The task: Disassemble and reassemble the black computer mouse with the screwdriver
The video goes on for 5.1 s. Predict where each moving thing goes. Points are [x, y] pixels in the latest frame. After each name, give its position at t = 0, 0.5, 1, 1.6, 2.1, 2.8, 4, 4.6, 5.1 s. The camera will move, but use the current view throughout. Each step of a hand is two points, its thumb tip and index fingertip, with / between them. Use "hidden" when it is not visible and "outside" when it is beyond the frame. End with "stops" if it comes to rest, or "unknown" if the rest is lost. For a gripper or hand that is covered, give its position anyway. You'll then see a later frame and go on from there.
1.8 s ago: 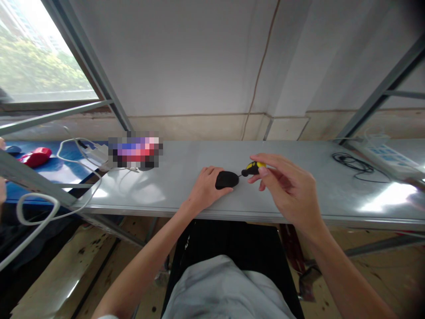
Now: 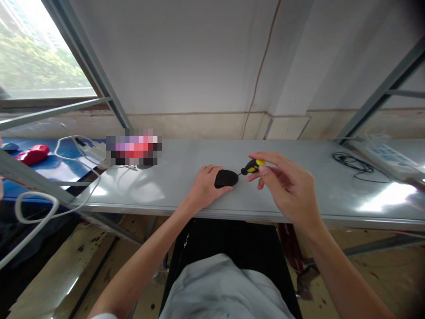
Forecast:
right hand: [259, 167]/[249, 159] [257, 167]/[251, 159] [258, 166]/[249, 160] [255, 169]/[248, 161] [256, 168]/[251, 159] [256, 168]/[250, 160] [255, 168]/[253, 160] [255, 168]/[254, 162] [255, 177]/[258, 171]

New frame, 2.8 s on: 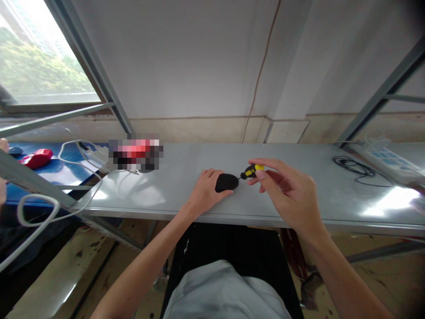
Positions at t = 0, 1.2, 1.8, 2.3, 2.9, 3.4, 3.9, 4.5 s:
black computer mouse: [225, 182] [224, 181] [225, 182] [224, 181] [225, 180] [227, 180] [230, 181] [235, 183]
black and yellow screwdriver: [250, 172] [252, 172] [252, 174] [255, 176] [253, 187] stops
left hand: [231, 191]/[225, 176] [230, 189]/[223, 175] [229, 191]/[224, 176] [230, 189]/[223, 174] [231, 187]/[224, 172] [228, 182]/[225, 172] [223, 179]/[227, 172] [228, 185]/[231, 172]
right hand: [256, 172]/[250, 164] [256, 172]/[253, 165] [255, 173]/[254, 166] [256, 181]/[259, 175] [254, 192]/[252, 187] [254, 192]/[252, 189] [247, 190]/[249, 180] [243, 190]/[245, 177]

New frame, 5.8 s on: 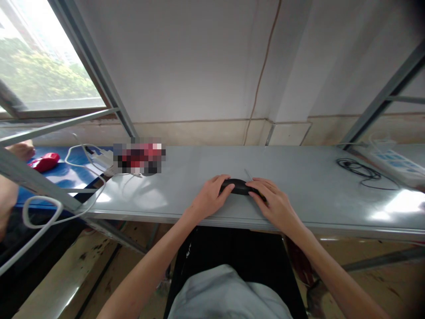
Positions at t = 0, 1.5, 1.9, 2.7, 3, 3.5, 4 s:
left hand: [233, 185]/[233, 179] [228, 193]/[235, 183] [225, 191]/[234, 180] [223, 187]/[232, 179] [217, 186]/[222, 178] [217, 189]/[220, 185] [217, 190]/[219, 190]

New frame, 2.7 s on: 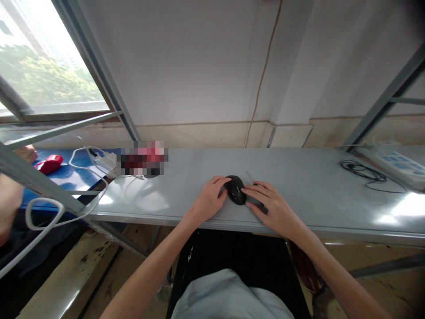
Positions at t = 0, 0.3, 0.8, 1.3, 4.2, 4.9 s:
left hand: [225, 189]/[233, 181] [219, 188]/[223, 180] [218, 191]/[222, 188] [219, 193]/[220, 193] unknown
right hand: [249, 201]/[241, 191] [255, 196]/[251, 189] [257, 197]/[252, 191] [257, 194]/[253, 188] unknown

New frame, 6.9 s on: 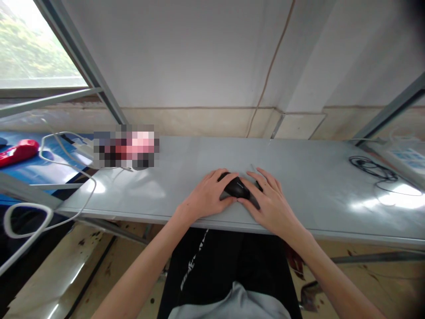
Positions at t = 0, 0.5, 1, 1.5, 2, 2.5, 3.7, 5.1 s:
black computer mouse: [234, 187] [235, 187] [236, 184] [230, 179] [231, 177] [230, 181] stops
black and yellow screwdriver: [259, 185] [259, 185] [259, 185] [263, 188] [274, 163] [283, 167] [271, 172] [266, 179]
left hand: [234, 197]/[239, 176] [240, 189]/[231, 176] [238, 193]/[242, 178] [234, 188]/[229, 173] [234, 186]/[233, 169] [238, 188]/[236, 172] [237, 193]/[237, 173] [238, 194]/[236, 176]
right hand: [241, 196]/[240, 180] [243, 193]/[241, 184] [251, 187]/[248, 181] [259, 192]/[258, 180] [272, 162]/[275, 152] [280, 170]/[281, 155] [270, 174]/[262, 156] [265, 178]/[252, 167]

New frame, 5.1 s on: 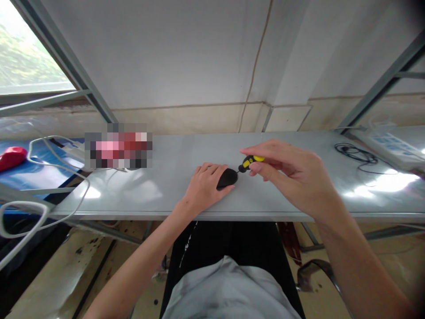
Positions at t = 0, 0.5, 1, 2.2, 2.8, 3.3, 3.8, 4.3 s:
right hand: [250, 163]/[239, 155] [257, 164]/[246, 153] [246, 169]/[235, 162] [254, 167]/[245, 155] [257, 164]/[246, 158] [255, 166]/[247, 152] [257, 161]/[247, 153] [252, 164]/[245, 155]

